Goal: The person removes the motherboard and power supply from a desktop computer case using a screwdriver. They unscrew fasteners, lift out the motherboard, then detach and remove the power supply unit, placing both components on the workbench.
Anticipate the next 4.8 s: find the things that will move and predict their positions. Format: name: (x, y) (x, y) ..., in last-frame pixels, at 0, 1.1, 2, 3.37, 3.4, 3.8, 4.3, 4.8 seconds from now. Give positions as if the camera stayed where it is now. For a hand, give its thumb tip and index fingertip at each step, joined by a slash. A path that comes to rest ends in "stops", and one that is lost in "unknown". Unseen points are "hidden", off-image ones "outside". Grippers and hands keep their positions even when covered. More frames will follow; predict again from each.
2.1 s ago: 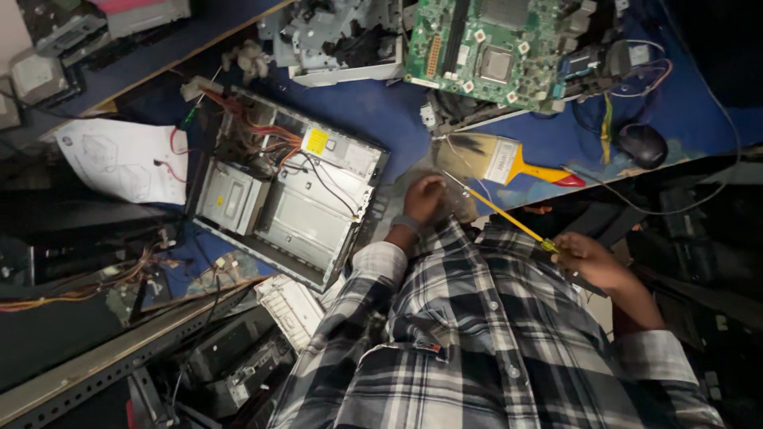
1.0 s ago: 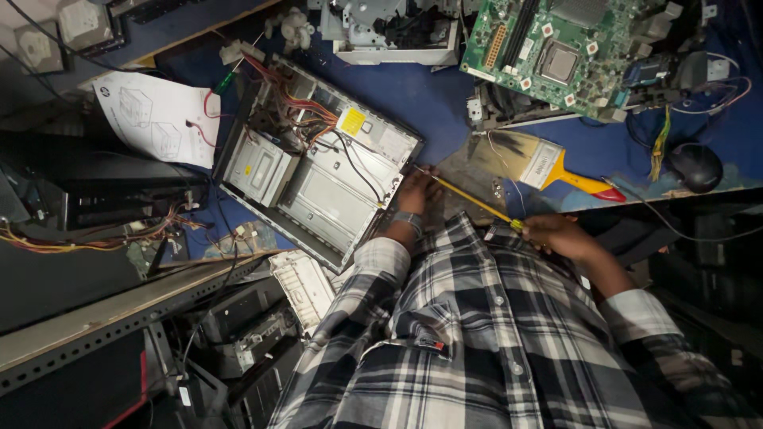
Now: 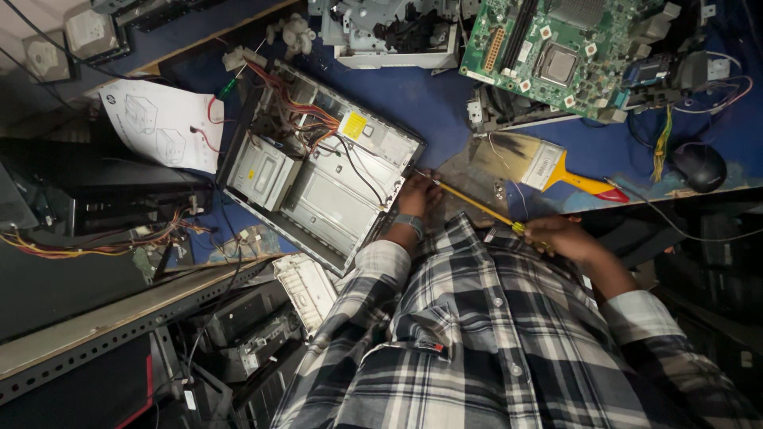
yellow screwdriver: (484, 209) (486, 207) (490, 209) (486, 211) (487, 211) (490, 213) (508, 212) (546, 214)
left hand: (434, 165)/(434, 158) (436, 162)/(436, 159) (443, 163)/(444, 156) (415, 157)/(419, 151) (415, 156)/(420, 150) (413, 153)/(423, 149) (409, 155)/(419, 143) (410, 155)/(417, 146)
right hand: (514, 227)/(512, 239) (520, 219)/(505, 230) (516, 220)/(516, 232) (514, 237)/(521, 228) (515, 236)/(520, 227) (520, 236)/(523, 227) (542, 235)/(544, 226) (573, 251)/(579, 243)

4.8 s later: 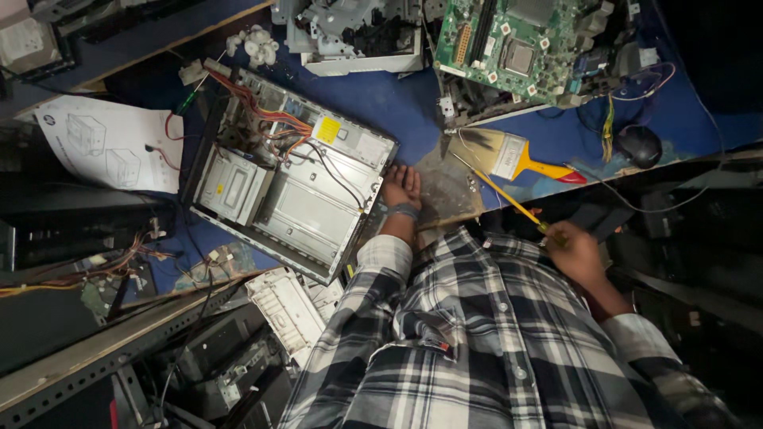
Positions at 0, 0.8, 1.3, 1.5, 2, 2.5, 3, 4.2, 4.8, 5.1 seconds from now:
yellow screwdriver: (515, 204) (514, 206) (524, 206) (530, 205) (506, 192) (465, 179) (438, 186) (289, 229) (282, 228) (277, 246)
left hand: (383, 158)/(389, 149) (386, 156)/(389, 151) (469, 175)/(465, 172) (475, 182)/(472, 174) (473, 197)/(471, 174) (459, 181)/(439, 174) (436, 199)/(436, 181) (303, 240)/(286, 235) (303, 251)/(282, 242) (296, 263)/(277, 252)
right hand: (543, 235)/(547, 228) (547, 238)/(550, 231) (561, 237)/(566, 229) (568, 238)/(574, 232) (546, 223)/(546, 205) (498, 213)/(500, 197) (472, 210)/(473, 195) (380, 196)/(374, 171) (377, 164)/(374, 111) (382, 189)/(385, 136)

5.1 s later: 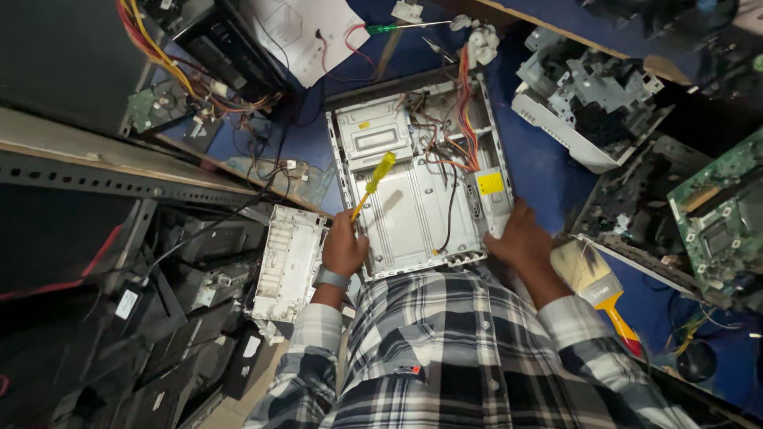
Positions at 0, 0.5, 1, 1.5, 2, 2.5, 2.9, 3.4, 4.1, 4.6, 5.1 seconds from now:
yellow screwdriver: (359, 207) (378, 210) (374, 210) (374, 211) (375, 209) (375, 212) (376, 210) (375, 212) (374, 211) (373, 209) (348, 225)
grey power supply with cables: (495, 203) (495, 203) (494, 205) (482, 198) (477, 201) (481, 204) (505, 172) (560, 178) (558, 190) (556, 186) (560, 195)
left hand: (362, 235)/(355, 212) (377, 216)/(370, 212) (376, 218)/(369, 210) (376, 217)/(369, 209) (377, 216)/(370, 209) (377, 216)/(370, 211) (377, 215)/(370, 211) (377, 216)/(369, 211) (375, 216)/(368, 210) (375, 215)/(369, 210) (362, 239)/(342, 230)
right hand: (486, 236)/(523, 199) (472, 199)/(492, 168) (466, 171)/(478, 170) (448, 168)/(463, 171) (446, 190)/(476, 152) (462, 213)/(496, 176) (498, 183)/(534, 138) (544, 192)/(584, 158) (537, 199)/(582, 170) (531, 193)/(579, 162) (506, 207)/(529, 197)

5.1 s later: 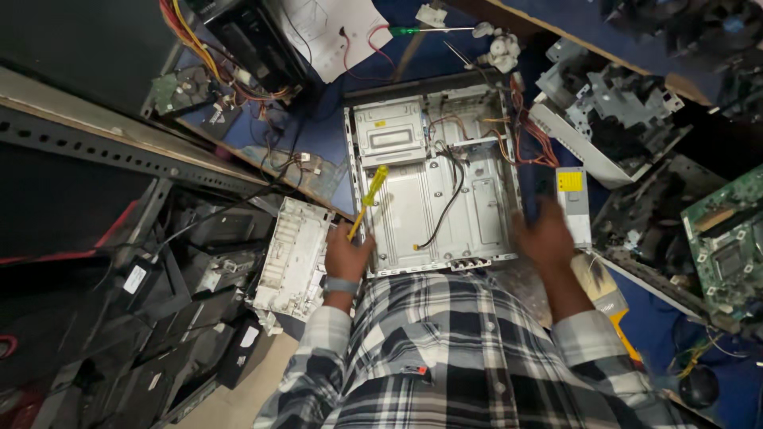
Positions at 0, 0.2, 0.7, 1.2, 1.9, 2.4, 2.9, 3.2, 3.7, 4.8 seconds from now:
yellow screwdriver: (358, 222) (362, 219) (363, 195) (340, 132) (345, 129) (400, 208) (426, 221) (412, 203) (420, 179) (424, 185)
open metal computer case: (432, 176) (435, 176) (436, 160) (425, 129) (416, 110) (413, 111) (413, 111) (414, 111) (415, 109) (407, 102)
grey power supply with cables: (572, 206) (572, 206) (572, 206) (572, 206) (567, 199) (528, 230) (512, 259) (540, 254) (582, 285) (499, 270)
left hand: (371, 236)/(351, 226) (370, 236)/(355, 226) (355, 198)/(351, 194) (341, 132)/(336, 124) (342, 138)/(335, 131) (394, 224)/(390, 215) (425, 237)/(417, 224) (427, 226)/(408, 212) (443, 211)/(424, 200) (421, 218)/(411, 195)
right hand: (517, 216)/(541, 207) (515, 217)/(528, 213) (511, 208)/(524, 207) (467, 193)/(483, 186) (537, 194)/(595, 179) (515, 235)/(546, 210) (508, 250)/(508, 238) (548, 243)/(536, 232) (610, 280)/(578, 259) (495, 260)/(489, 236)

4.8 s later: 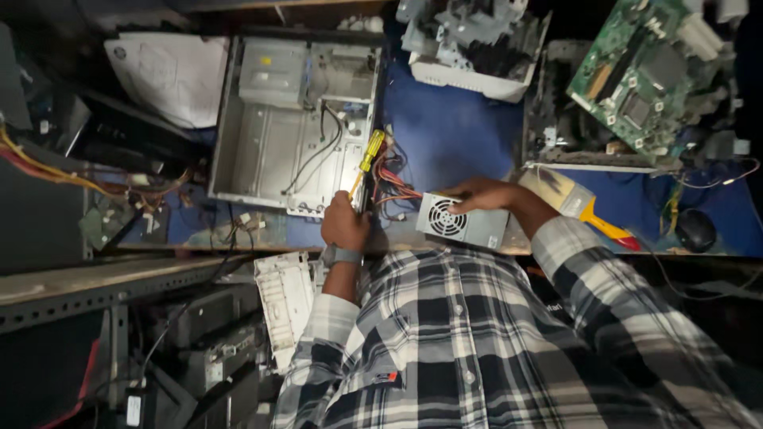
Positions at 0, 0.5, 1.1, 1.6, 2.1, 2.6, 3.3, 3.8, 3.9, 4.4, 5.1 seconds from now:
yellow screwdriver: (355, 185) (344, 186) (467, 214) (511, 178) (513, 169) (507, 171) (509, 176) (506, 179) (505, 180) (503, 183) (497, 187)
grey power supply with cables: (463, 222) (471, 218) (471, 218) (471, 218) (471, 218) (471, 218) (471, 212) (470, 211) (473, 212) (488, 212) (488, 212)
left hand: (369, 214)/(349, 198) (364, 215)/(339, 200) (442, 225)/(442, 213) (493, 192)/(498, 182) (494, 184)/(497, 174) (491, 187)/(491, 176) (461, 225)/(452, 185) (451, 233)/(442, 191) (456, 230)/(446, 187) (480, 196)/(479, 189) (483, 197)/(479, 189)
right hand: (446, 216)/(434, 198) (449, 193)/(439, 180) (506, 212)/(497, 199) (514, 186)/(530, 159) (514, 179)/(526, 153) (508, 183)/(517, 155) (517, 178)/(494, 175) (502, 204)/(514, 201) (504, 198)/(514, 197) (535, 175)/(502, 174) (503, 179)/(495, 177)

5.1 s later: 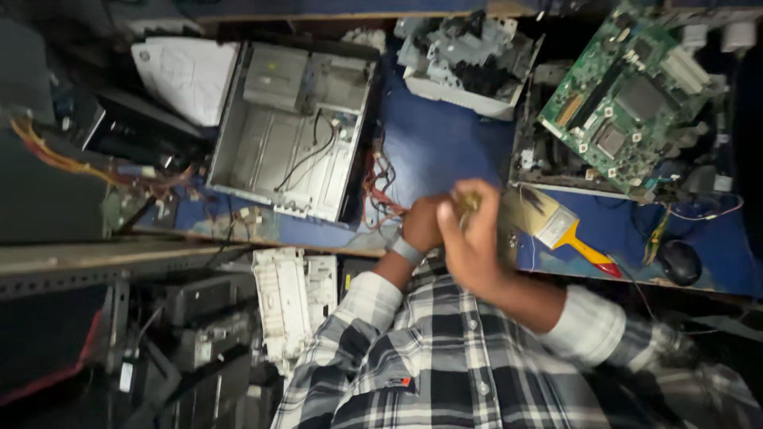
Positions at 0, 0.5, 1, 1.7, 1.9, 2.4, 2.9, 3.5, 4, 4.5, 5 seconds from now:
yellow screwdriver: (465, 205) hidden hidden (456, 205) (457, 204) (460, 201) (464, 201) (443, 206) (384, 209) (380, 212) (367, 217)
left hand: (459, 212)/(457, 204) (456, 217)/(462, 210) (464, 216)/(464, 204) (466, 213)/(471, 199) (466, 215)/(473, 203) (466, 216)/(469, 205) (465, 213)/(465, 205) (448, 210)/(453, 205) (411, 213)/(409, 209) (405, 219)/(405, 214) (400, 218)/(401, 214)
right hand: (456, 200)/(455, 197) (451, 200)/(468, 221) (456, 212)/(478, 229) (458, 214)/(445, 189) (472, 225)/(440, 198) (466, 218)/(451, 195) (460, 211)/(457, 187) (493, 216)/(495, 192) (450, 212)/(456, 209) (456, 219)/(451, 213) (517, 223)/(521, 216)

